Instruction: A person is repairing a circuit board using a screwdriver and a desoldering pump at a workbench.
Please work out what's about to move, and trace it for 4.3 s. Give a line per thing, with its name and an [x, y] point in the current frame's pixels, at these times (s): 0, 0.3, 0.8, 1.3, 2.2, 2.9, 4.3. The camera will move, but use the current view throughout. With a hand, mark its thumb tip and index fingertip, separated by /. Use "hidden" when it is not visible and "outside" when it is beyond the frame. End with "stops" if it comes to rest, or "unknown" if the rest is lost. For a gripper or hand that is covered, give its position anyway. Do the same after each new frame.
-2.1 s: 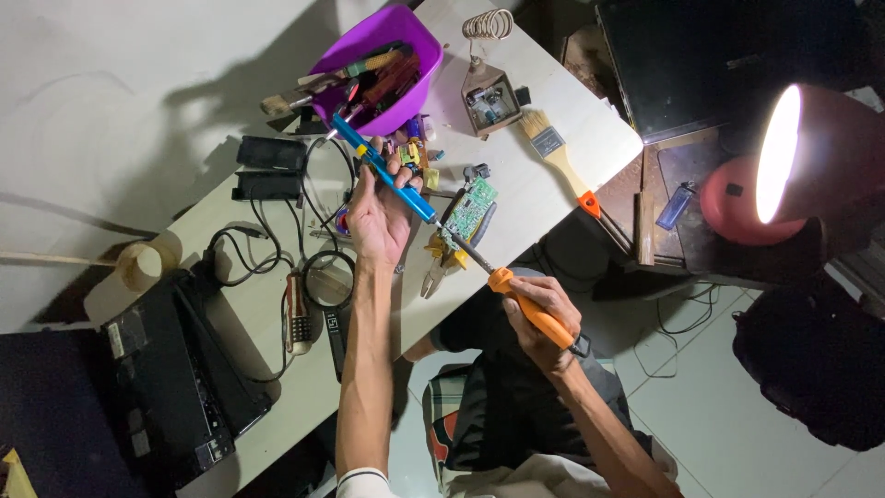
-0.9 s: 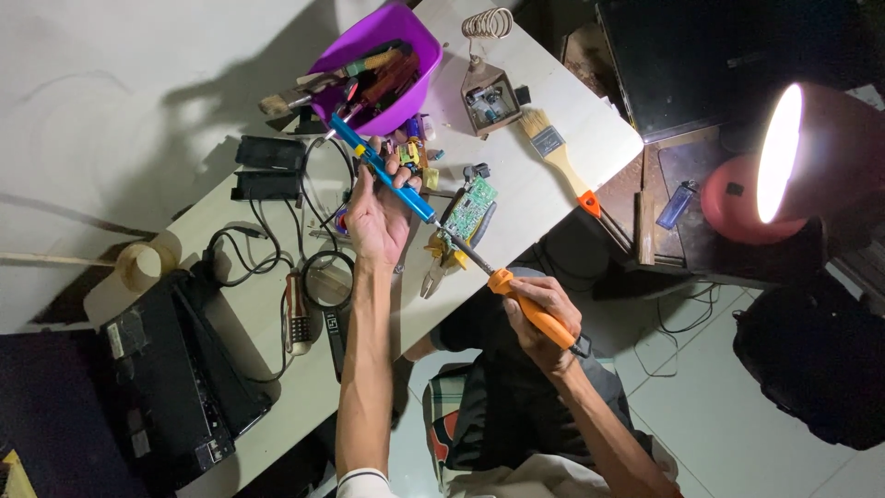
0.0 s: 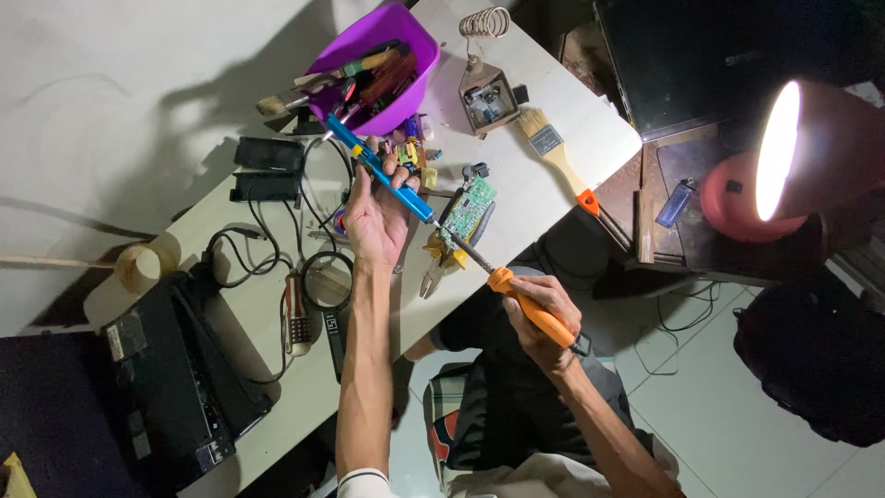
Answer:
left hand: [359, 169]/[371, 137] [360, 170]/[371, 138] [357, 170]/[368, 139] [374, 158]/[390, 130] [369, 171]/[382, 146] stops

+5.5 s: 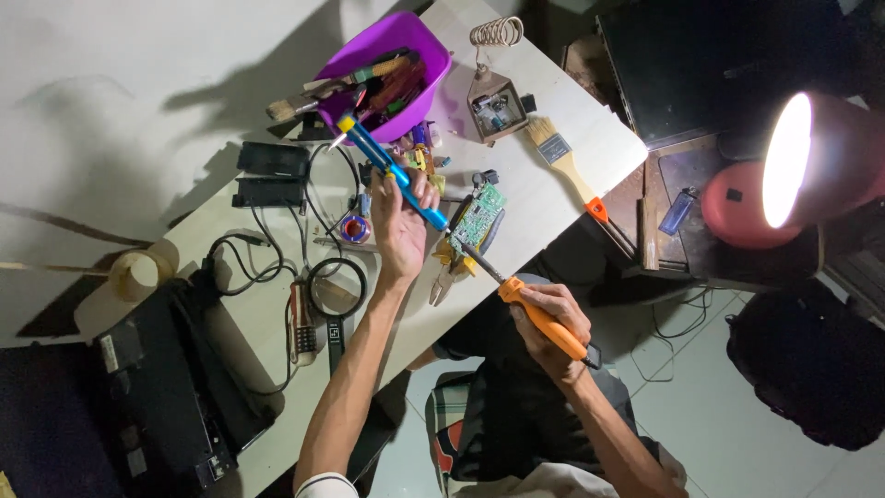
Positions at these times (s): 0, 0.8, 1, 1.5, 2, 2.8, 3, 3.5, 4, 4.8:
blue desoldering pump: [394, 174] [367, 178] stops
left hand: [385, 186]/[401, 161] [332, 178]/[371, 163] [336, 177]/[372, 165] [338, 177]/[372, 165] stops

